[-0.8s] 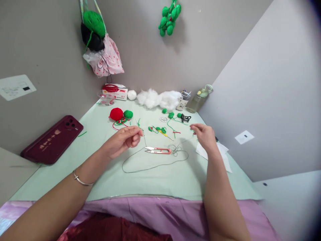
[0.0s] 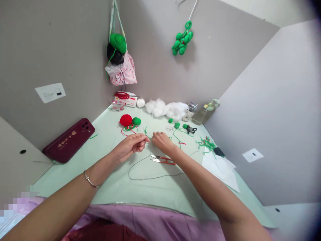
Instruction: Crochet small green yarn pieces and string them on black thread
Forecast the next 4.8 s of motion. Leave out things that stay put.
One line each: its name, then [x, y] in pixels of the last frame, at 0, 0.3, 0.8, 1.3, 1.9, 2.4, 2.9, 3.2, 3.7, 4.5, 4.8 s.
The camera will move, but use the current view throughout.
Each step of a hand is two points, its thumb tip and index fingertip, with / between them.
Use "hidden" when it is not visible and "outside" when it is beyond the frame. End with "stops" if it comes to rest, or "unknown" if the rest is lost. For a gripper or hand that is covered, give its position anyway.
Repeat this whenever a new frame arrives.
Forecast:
small silver needle threader: hidden hidden [162, 139] [158, 151] [158, 148] [155, 144] [158, 142] [154, 144] stops
thin sewing needle: [149, 139] [150, 141] [155, 150] [156, 148] [156, 150] [153, 143] hidden hidden hidden hidden hidden
left hand: [147, 135]/[148, 143] [149, 138]/[150, 145] [154, 145]/[154, 154] [155, 147]/[157, 156] [156, 148]/[156, 157] [154, 143]/[156, 151] [149, 144]/[154, 140] [149, 146]/[155, 138] stops
right hand: [156, 140]/[155, 144] [159, 135]/[156, 136] [163, 140]/[161, 139] [158, 144]/[159, 146] [160, 139]/[160, 145] [155, 141]/[156, 147] [160, 141]/[157, 142] [155, 144]/[153, 147] stops

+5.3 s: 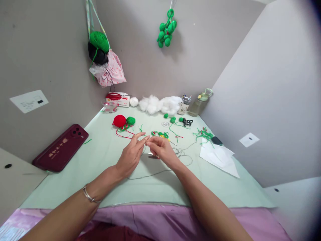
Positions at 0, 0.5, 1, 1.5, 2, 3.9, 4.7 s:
black thread: [149, 175] [148, 175] [148, 176] [148, 175] [160, 173] [148, 167] [132, 177]
small silver needle threader: [147, 143] [147, 141] [146, 143] [153, 138] [148, 143] [157, 136] [156, 136]
thin sewing needle: hidden [146, 141] [144, 141] [135, 133] [139, 141] hidden [113, 168]
left hand: [143, 145]/[150, 137] [143, 142]/[147, 141] [143, 141]/[141, 145] [128, 134]/[126, 135] [137, 140]/[136, 142] unknown
right hand: [147, 142]/[148, 147] [148, 142]/[147, 146] [146, 144]/[146, 148] [154, 139]/[152, 141] [149, 144]/[148, 146] [163, 143]/[162, 145] [129, 167]/[124, 168]

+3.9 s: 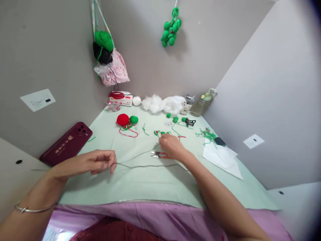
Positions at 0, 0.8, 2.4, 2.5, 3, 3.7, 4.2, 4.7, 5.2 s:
black thread: [150, 166] [135, 175] [151, 166] [151, 166] [148, 166] [149, 165] [150, 165] [153, 165] [161, 164]
thin sewing needle: hidden [117, 166] hidden [108, 163] hidden hidden hidden hidden hidden
right hand: [166, 142]/[164, 144] [132, 165]/[127, 166] [199, 117]/[200, 120] [194, 118]/[195, 120] [157, 129]/[157, 132] [148, 133]/[148, 136] [150, 131]/[151, 134] [156, 127]/[157, 130] [167, 122]/[167, 125]

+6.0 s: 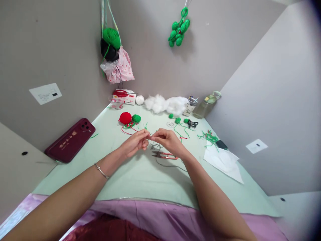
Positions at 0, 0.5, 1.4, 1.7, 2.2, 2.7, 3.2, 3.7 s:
left hand: [150, 132]/[148, 136] [151, 134]/[151, 139] [152, 135]/[152, 139] [153, 138]/[153, 142] [150, 136]/[150, 139] [150, 134]/[149, 137] [151, 138]/[151, 143] [149, 132]/[153, 141]
right hand: [152, 138]/[152, 140] [157, 132]/[158, 136] [159, 131]/[159, 135] [160, 131]/[160, 135] [160, 132]/[160, 135] [165, 126]/[162, 123] [153, 138]/[149, 136] [155, 138]/[155, 142]

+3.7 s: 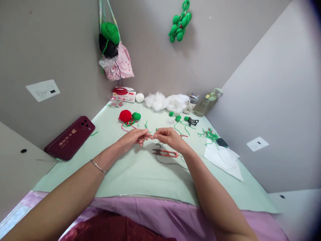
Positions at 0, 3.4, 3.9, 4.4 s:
black thread: [163, 163] [135, 133] [139, 165] [144, 170]
right hand: [155, 136]/[155, 140] [215, 136]/[217, 137] [224, 126]/[226, 128] [171, 130]/[171, 131]

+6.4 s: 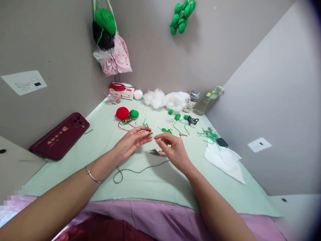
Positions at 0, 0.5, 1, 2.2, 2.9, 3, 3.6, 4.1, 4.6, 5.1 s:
black thread: [136, 172] [136, 172] [136, 172] [137, 173] [137, 172] [137, 172] [137, 172] [137, 173] [143, 168] [183, 137]
small green and red crochet piece: [149, 133] [149, 132] [150, 133] [151, 135] [152, 135] [152, 135] [153, 136] [152, 139] [156, 149] [154, 142]
thin sewing needle: [153, 139] [153, 138] [154, 138] [154, 137] hidden hidden hidden hidden [169, 129] hidden
left hand: [149, 132]/[148, 129] [149, 132]/[147, 130] [151, 133]/[147, 133] [151, 133]/[150, 134] [153, 136]/[152, 135] [153, 135]/[151, 135] [154, 136]/[153, 136] [154, 139]/[151, 140] [159, 149]/[154, 148] [154, 143]/[151, 143]
right hand: [157, 140]/[154, 141] [157, 140]/[155, 142] [157, 141]/[155, 142] [157, 139]/[153, 139] [156, 139]/[155, 139] [156, 139]/[155, 138] [156, 139]/[156, 141] [155, 141]/[154, 140] [173, 125]/[173, 127] [218, 121]/[220, 126]

